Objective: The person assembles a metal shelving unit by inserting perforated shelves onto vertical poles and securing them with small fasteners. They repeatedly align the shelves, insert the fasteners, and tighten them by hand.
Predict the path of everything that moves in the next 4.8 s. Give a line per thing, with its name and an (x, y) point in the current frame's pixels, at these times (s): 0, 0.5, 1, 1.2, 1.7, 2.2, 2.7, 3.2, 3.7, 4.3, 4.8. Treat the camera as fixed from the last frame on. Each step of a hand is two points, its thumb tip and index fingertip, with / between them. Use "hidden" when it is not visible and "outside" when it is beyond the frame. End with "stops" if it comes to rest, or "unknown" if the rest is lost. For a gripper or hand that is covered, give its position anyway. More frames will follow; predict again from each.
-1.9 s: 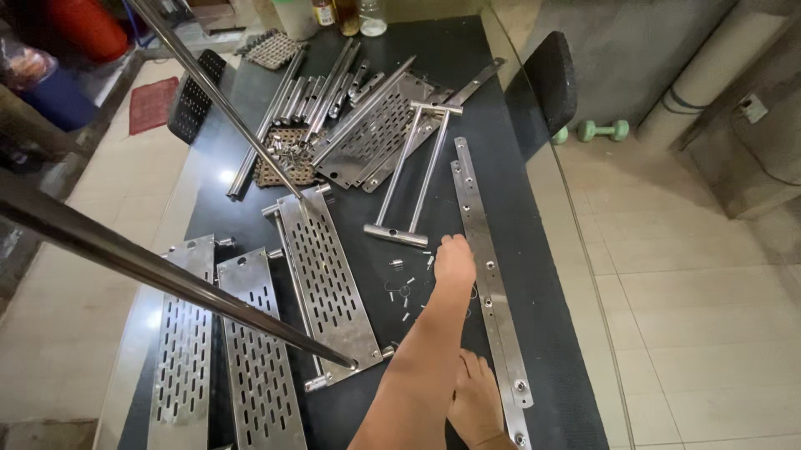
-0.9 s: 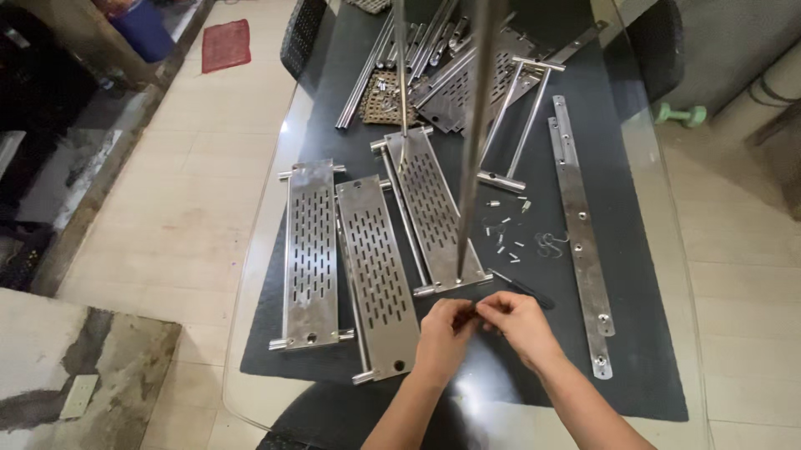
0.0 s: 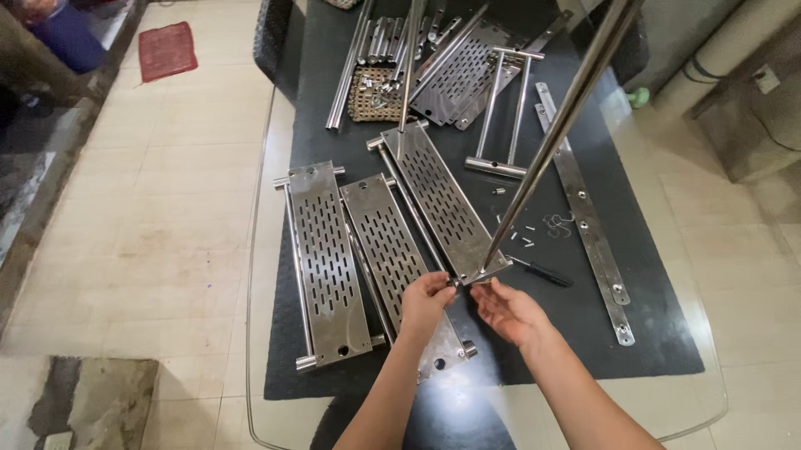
left hand: (452, 289)/(449, 274) (458, 292)/(456, 282) (458, 285)/(451, 261) (459, 285)/(449, 252) (459, 287)/(437, 238) (460, 285)/(437, 238) (459, 284)/(441, 238) (453, 288)/(457, 276) (469, 285)/(455, 272) (461, 282)/(452, 274) (462, 279)/(453, 277)
right hand: (494, 279)/(483, 283) (496, 275)/(484, 278) (494, 274)/(483, 277) (494, 274)/(483, 277) (479, 274)/(477, 273) (472, 275)/(474, 273) (468, 275)/(470, 275) (485, 294)/(487, 286) (499, 282)/(503, 254) (498, 277)/(489, 257) (513, 269)/(508, 244)

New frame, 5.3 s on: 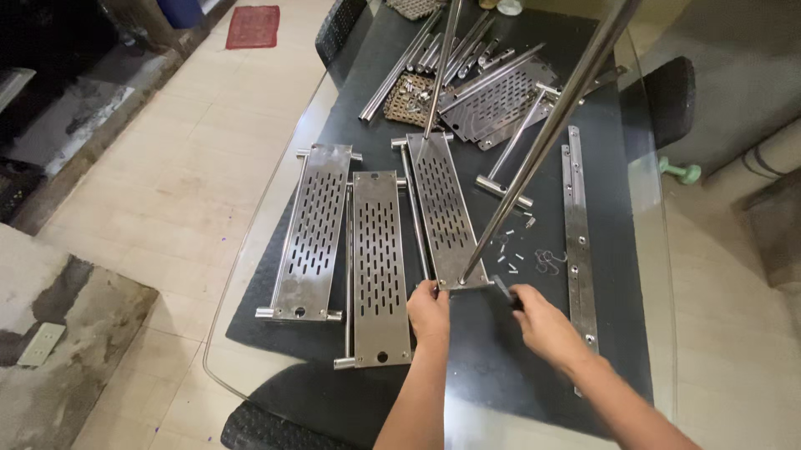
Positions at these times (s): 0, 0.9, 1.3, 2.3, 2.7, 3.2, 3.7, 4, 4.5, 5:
black-handled screwdriver: (509, 295) (454, 281) hidden hidden hidden hidden hidden hidden (452, 280) (450, 279)
right hand: (517, 313)/(514, 293) (471, 286)/(467, 287) (469, 282)/(464, 284) (455, 285)/(443, 269) (459, 282)/(447, 267) (457, 275)/(449, 262) (457, 279)/(452, 265) (454, 278)/(452, 265) (467, 283)/(459, 268) (458, 279)/(452, 264)

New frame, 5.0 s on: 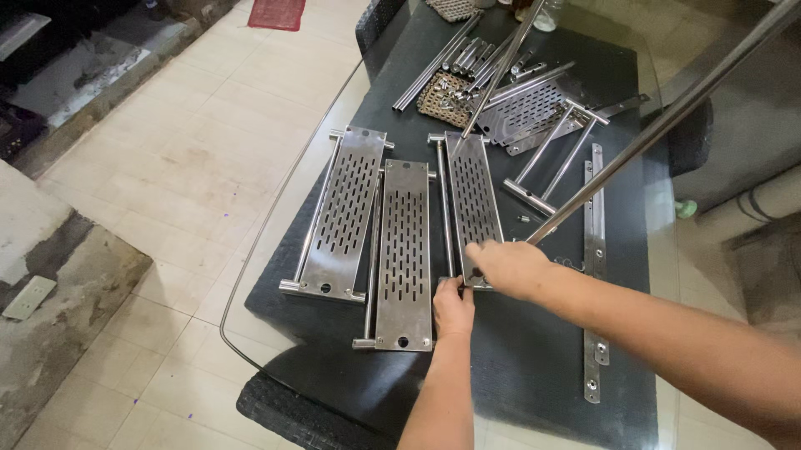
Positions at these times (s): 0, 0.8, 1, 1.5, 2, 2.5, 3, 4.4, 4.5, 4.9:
perforated steel shelf with two upright poles: (474, 202) (475, 202) (475, 202) (473, 201) (473, 205) (478, 204) (484, 203) (567, 200) (569, 219) (574, 244)
black-handled screwdriver: (478, 270) (474, 268) hidden hidden hidden (554, 312) (555, 299) stops
left hand: (468, 287)/(461, 279) (468, 289)/(461, 280) (468, 288)/(462, 280) (468, 291)/(463, 283) (467, 294)/(461, 284) (438, 273)/(437, 266) (462, 247)/(447, 245) (431, 214)/(428, 228) (419, 217)/(428, 232) (436, 237)/(455, 251)
right hand: (487, 271)/(481, 256) (481, 273)/(484, 262) (483, 277)/(484, 271) (482, 283)/(485, 281) (482, 284)/(489, 279) (555, 334)/(561, 320) (521, 303)/(530, 289) (639, 239)/(634, 241) (652, 253)/(645, 254) (654, 246)/(647, 246)

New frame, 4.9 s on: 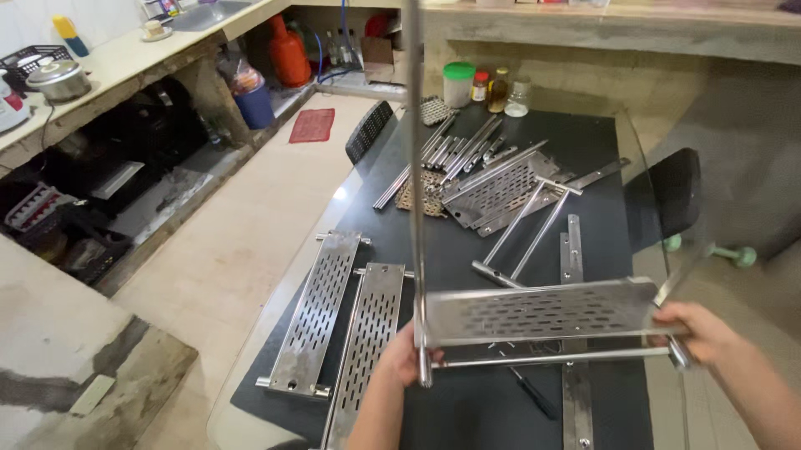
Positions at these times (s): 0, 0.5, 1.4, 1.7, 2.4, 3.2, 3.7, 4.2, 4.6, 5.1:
perforated steel shelf with two upright poles: (541, 312) (460, 311) (443, 296) (441, 292) stops
small silver screw: hidden hidden hidden hidden hidden (480, 363) (470, 403) (459, 395) (460, 398) (466, 397)
left hand: (414, 312)/(436, 324) (389, 373)/(417, 356) (417, 378)/(433, 387) (414, 384)/(399, 383) (460, 392)/(461, 391) (466, 382)/(480, 381) (462, 403)/(465, 399) (447, 392)/(451, 391) (449, 395)/(453, 392) (455, 391)/(461, 399)
right hand: (650, 308)/(645, 307) (505, 250)/(538, 224) (469, 334)/(468, 321) (468, 337)/(472, 323) (514, 328)/(516, 323) (483, 368)/(485, 360) (477, 413)/(479, 406) (466, 407)/(467, 402) (467, 407)/(470, 403) (472, 409)/(474, 391)

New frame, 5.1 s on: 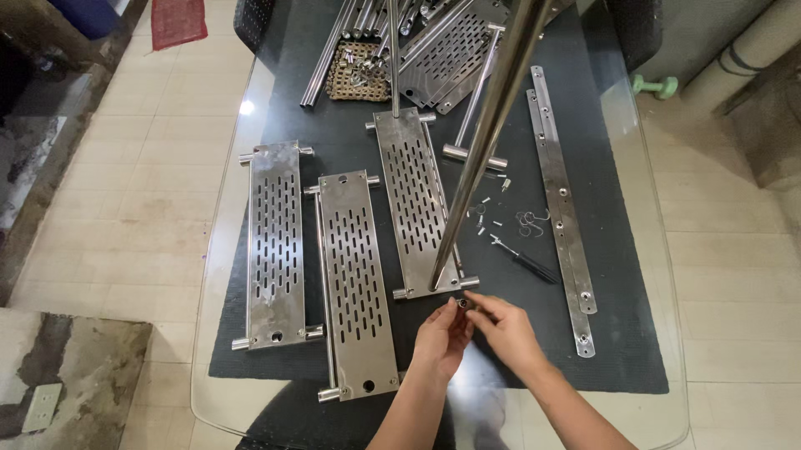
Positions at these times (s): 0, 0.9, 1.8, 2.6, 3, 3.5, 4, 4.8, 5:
left hand: (449, 300)/(456, 305) (439, 283)/(444, 285) (438, 289)/(440, 289) (441, 287)/(446, 286) (440, 286)/(446, 285) (443, 287)/(446, 288) (446, 286)/(444, 287) (425, 282)/(432, 283) (422, 283)/(430, 283)
right hand: (473, 313)/(470, 295) (474, 285)/(478, 278) (458, 289)/(456, 282) (457, 277)/(455, 270) (449, 276)/(450, 270) (450, 282)/(448, 276) (447, 278)/(449, 271) (449, 256)/(445, 247) (437, 250)/(438, 243)

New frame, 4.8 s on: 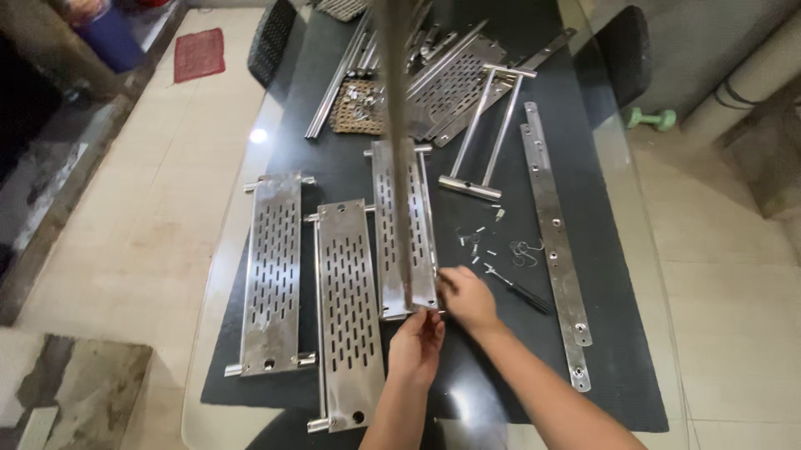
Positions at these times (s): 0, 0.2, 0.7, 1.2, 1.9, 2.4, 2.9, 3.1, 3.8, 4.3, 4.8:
left hand: (420, 310)/(427, 311) (417, 310)/(425, 310) (419, 311)/(425, 310) (430, 309)/(435, 310) (438, 306)/(439, 309) (439, 315)/(442, 310) (443, 316)/(440, 312) (443, 312)/(439, 309) (443, 313)/(435, 307) (441, 309)/(433, 305) (438, 306)/(430, 305)
right hand: (444, 284)/(441, 275) (432, 278)/(433, 271) (429, 257)/(419, 282) (461, 307)/(460, 293) (450, 312)/(451, 300) (445, 313)/(448, 299) (450, 315)/(444, 298) (454, 317)/(443, 299) (448, 296)/(442, 295) (455, 292)/(446, 282) (440, 288)/(440, 285)

